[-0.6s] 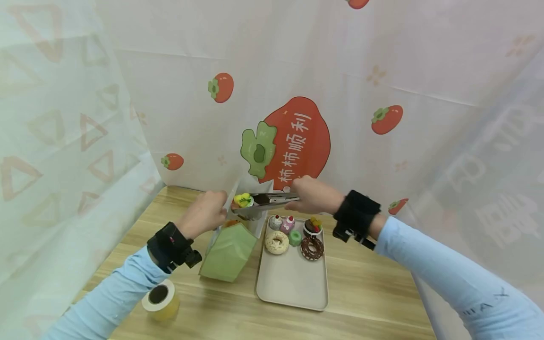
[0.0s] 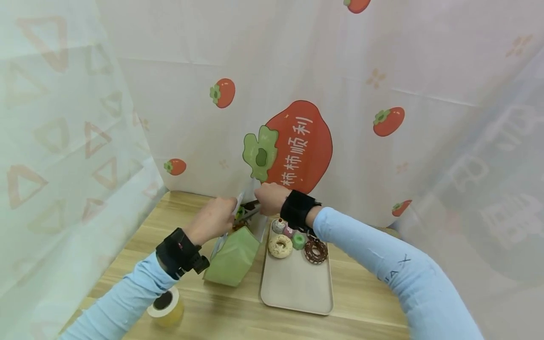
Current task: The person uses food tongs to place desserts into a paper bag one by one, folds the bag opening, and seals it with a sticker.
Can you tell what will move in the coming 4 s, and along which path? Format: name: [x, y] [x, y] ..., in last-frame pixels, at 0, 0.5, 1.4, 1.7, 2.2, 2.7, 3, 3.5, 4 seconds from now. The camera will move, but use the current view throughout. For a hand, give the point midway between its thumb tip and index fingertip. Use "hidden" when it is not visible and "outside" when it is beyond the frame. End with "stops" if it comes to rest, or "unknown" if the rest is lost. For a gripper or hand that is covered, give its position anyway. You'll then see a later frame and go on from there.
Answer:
metal food tongs: [251, 210] [247, 206] [306, 199] [338, 210] [355, 247] [345, 258] [341, 254] [342, 261] [341, 262]
left hand: [228, 217] [222, 216] [214, 213] stops
right hand: [260, 209] [255, 205] [320, 215] [352, 235] [367, 271] [357, 278] [353, 274] [355, 279] [352, 281]

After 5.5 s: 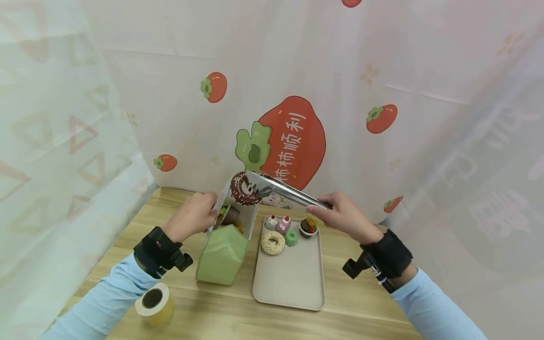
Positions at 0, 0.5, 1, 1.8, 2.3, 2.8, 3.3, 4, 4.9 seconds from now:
metal food tongs: [292, 194] [267, 208] [241, 218] [229, 222] [229, 220] [263, 210] [313, 213] [335, 238] [329, 237]
chocolate sprinkled donut: [246, 188] [231, 217] [227, 223] hidden hidden hidden hidden hidden hidden
right hand: [306, 216] [280, 221] [255, 222] [237, 224] [240, 223] [277, 216] [329, 235] [348, 255] [338, 254]

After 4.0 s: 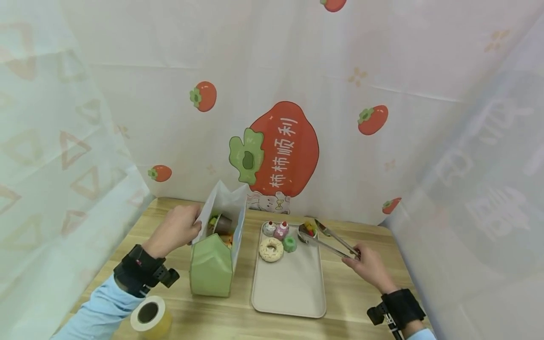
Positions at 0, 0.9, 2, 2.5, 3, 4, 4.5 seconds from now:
metal food tongs: [332, 242] [326, 241] [331, 231] [290, 211] [259, 217] [236, 230] [243, 218]
chocolate cupcake with red and orange fruit: [307, 231] [307, 231] [305, 212] [254, 194] [230, 214] hidden hidden
right hand: [344, 259] [335, 258] [346, 255] [313, 237] [272, 224] [237, 227] [256, 223]

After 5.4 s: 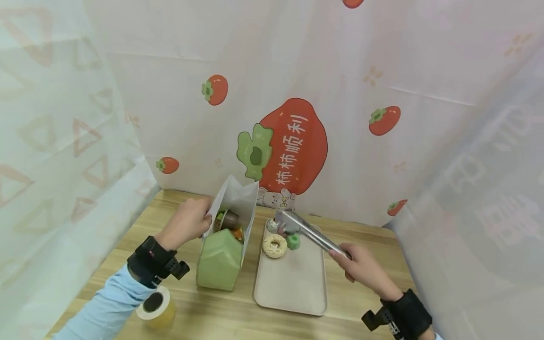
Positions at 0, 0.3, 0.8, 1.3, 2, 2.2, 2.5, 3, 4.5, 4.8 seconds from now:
metal food tongs: [314, 235] [313, 256] [302, 265] [302, 265] [316, 268] [327, 261] [327, 241] [296, 211] [247, 207] [260, 202]
white sprinkled donut: [275, 246] [275, 246] [275, 246] [275, 243] [285, 242] [292, 229] [289, 210] [246, 194] [240, 230] [240, 227]
right hand: [328, 259] [327, 278] [310, 286] [306, 286] [325, 295] [337, 289] [340, 273] [317, 242] [262, 210] [274, 210]

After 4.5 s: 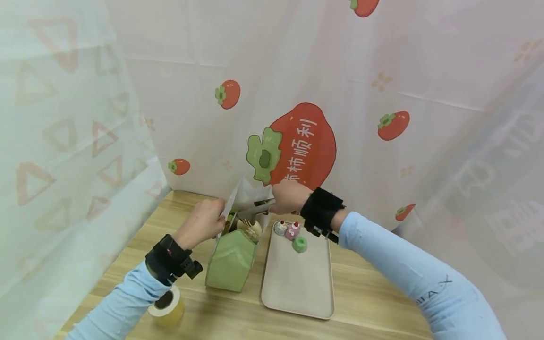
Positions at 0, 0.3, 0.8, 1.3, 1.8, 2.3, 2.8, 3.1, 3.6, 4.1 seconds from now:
metal food tongs: [258, 208] [271, 203] [315, 210] [327, 247] [318, 249] [319, 250] [339, 235] [331, 208] [273, 216] [255, 225]
small green cake: [300, 244] [300, 244] [300, 244] [300, 244] [300, 244] [304, 239] [317, 217] [300, 187] [244, 215] hidden
right hand: [272, 211] [284, 210] [333, 236] [337, 269] [325, 266] [327, 270] [347, 256] [346, 235] [285, 228] [256, 232]

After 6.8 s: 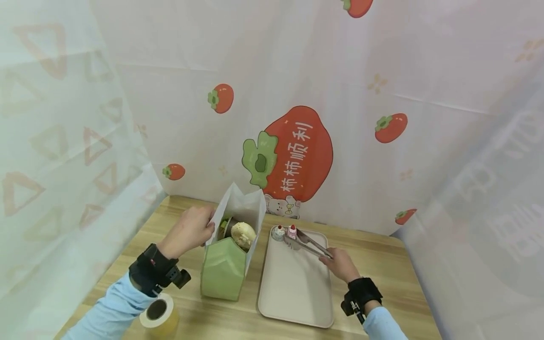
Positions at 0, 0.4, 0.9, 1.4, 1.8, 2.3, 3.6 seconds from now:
metal food tongs: [311, 245] [317, 246] [327, 226] [285, 210] [256, 227] [240, 230] [311, 232]
small pink cake with red topping: [292, 234] [295, 232] [292, 203] [247, 203] [226, 233] [221, 234] [218, 237]
right hand: [318, 261] [324, 262] [341, 251] [300, 226] [267, 233] [251, 237] [321, 249]

